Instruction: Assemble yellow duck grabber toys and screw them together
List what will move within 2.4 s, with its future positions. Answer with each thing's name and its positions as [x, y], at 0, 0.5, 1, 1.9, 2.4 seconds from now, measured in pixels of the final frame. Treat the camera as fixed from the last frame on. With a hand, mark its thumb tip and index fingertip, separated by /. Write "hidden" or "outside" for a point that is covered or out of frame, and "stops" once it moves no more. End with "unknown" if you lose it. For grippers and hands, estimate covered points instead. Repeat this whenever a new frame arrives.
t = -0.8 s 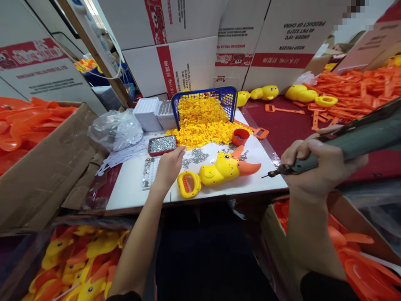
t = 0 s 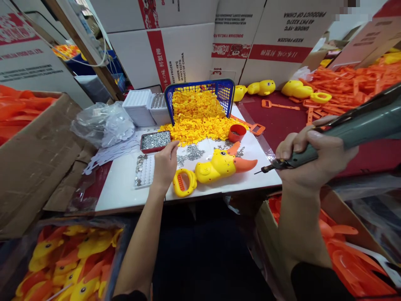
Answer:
grey-green electric screwdriver: [341, 135] [339, 136] [341, 135] [349, 150] [342, 160]
small silver screw: hidden hidden hidden [245, 188] [251, 194]
left hand: [176, 147]/[181, 144] [183, 152]/[180, 149] [180, 150]/[184, 146] [245, 190]/[247, 184] [251, 195]/[253, 189]
right hand: [307, 138]/[316, 126] [308, 139]/[317, 127] [309, 137]/[317, 127] [312, 152]/[322, 137] [317, 156]/[333, 145]

